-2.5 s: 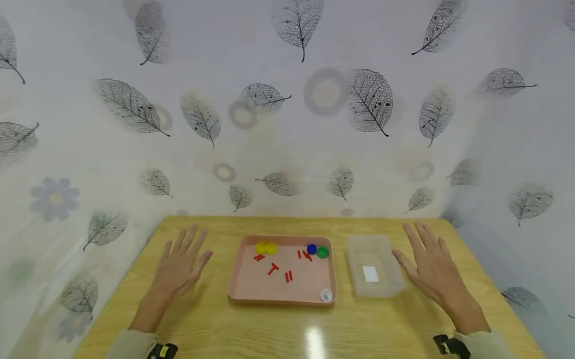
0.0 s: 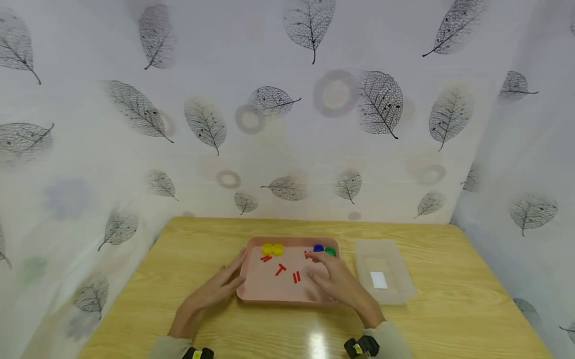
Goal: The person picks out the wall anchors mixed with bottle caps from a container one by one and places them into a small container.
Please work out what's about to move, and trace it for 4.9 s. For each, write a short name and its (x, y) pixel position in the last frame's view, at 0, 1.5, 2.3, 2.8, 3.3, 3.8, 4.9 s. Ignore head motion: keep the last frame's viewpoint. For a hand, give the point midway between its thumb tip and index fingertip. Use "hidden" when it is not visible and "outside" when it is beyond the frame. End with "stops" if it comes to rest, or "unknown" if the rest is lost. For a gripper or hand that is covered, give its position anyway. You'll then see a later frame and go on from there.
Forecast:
red wall anchor: (298, 276) (299, 277) (312, 272) (343, 265) (365, 254) (377, 254) hidden
right hand: (306, 264) (297, 278) (311, 275) (340, 268) (364, 257) (377, 258) (374, 257)

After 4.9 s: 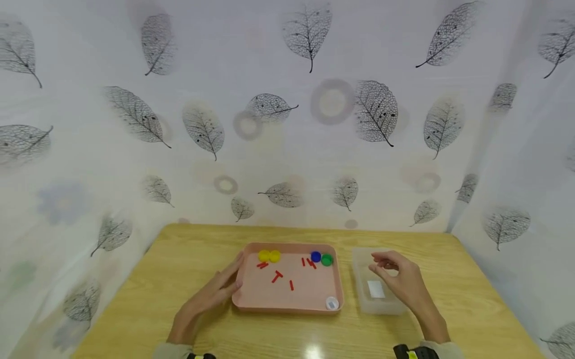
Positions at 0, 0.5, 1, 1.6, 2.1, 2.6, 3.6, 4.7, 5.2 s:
red wall anchor: (291, 285) (291, 285) (291, 285) (291, 285) (291, 285) (295, 293) (299, 280) (365, 258) (374, 259)
right hand: (371, 263) (341, 263) (307, 266) (295, 279) (293, 290) (293, 296) (298, 282) (365, 261) (374, 261)

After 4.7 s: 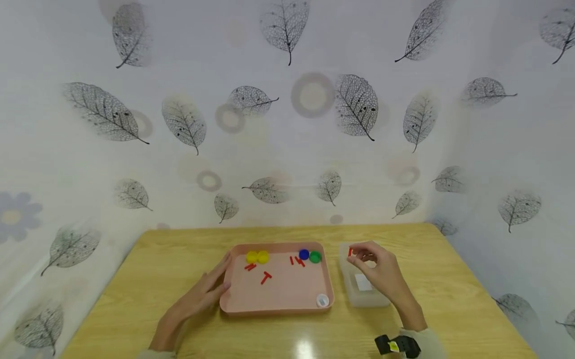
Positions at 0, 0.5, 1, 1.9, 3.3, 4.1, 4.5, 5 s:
red wall anchor: (268, 274) (268, 274) (268, 274) (268, 274) (265, 270) (269, 266) (282, 260) (313, 252)
right hand: (350, 255) (358, 255) (356, 252) (300, 266) (268, 274) (273, 269) (287, 264) (318, 257)

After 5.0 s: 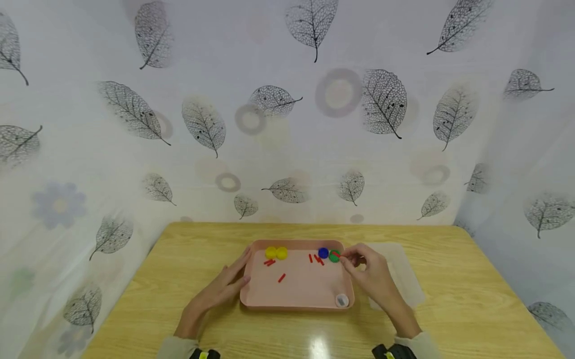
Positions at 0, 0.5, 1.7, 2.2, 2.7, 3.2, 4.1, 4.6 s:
red wall anchor: (337, 255) (376, 249) (373, 269) stops
right hand: (342, 260) (379, 254) (386, 257) (366, 256) (335, 257) (324, 260) (323, 265) (322, 266)

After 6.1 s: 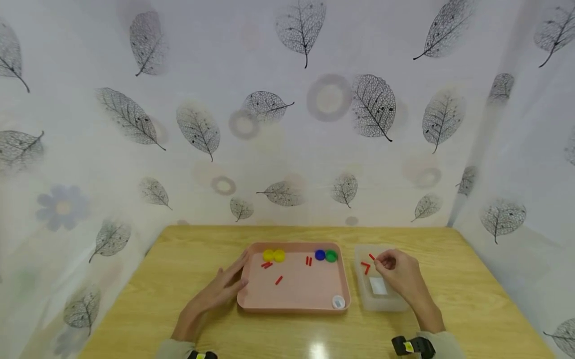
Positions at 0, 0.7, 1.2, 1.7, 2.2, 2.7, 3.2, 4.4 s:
red wall anchor: (372, 257) (383, 277) stops
red wall anchor: (279, 280) (279, 280) (279, 280) (279, 280) (279, 280) (279, 280) (283, 287) (312, 275)
right hand: (378, 263) (373, 259) (349, 265) (317, 272) (295, 275) (285, 286) (281, 292) (313, 281)

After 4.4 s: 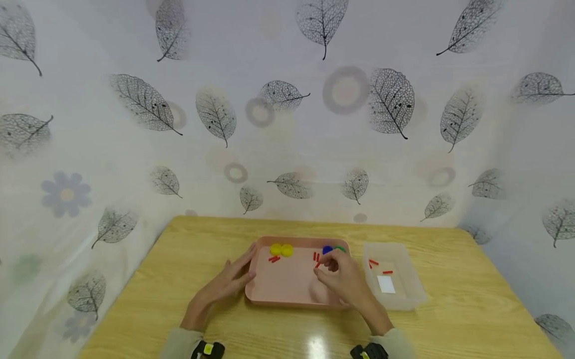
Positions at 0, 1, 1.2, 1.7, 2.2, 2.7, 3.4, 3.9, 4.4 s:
red wall anchor: (318, 264) (367, 252) (373, 252) (385, 254) (375, 266) stops
right hand: (318, 270) (366, 257) (373, 256) (385, 257) (386, 257) (376, 255) (336, 262) (317, 259) (318, 260)

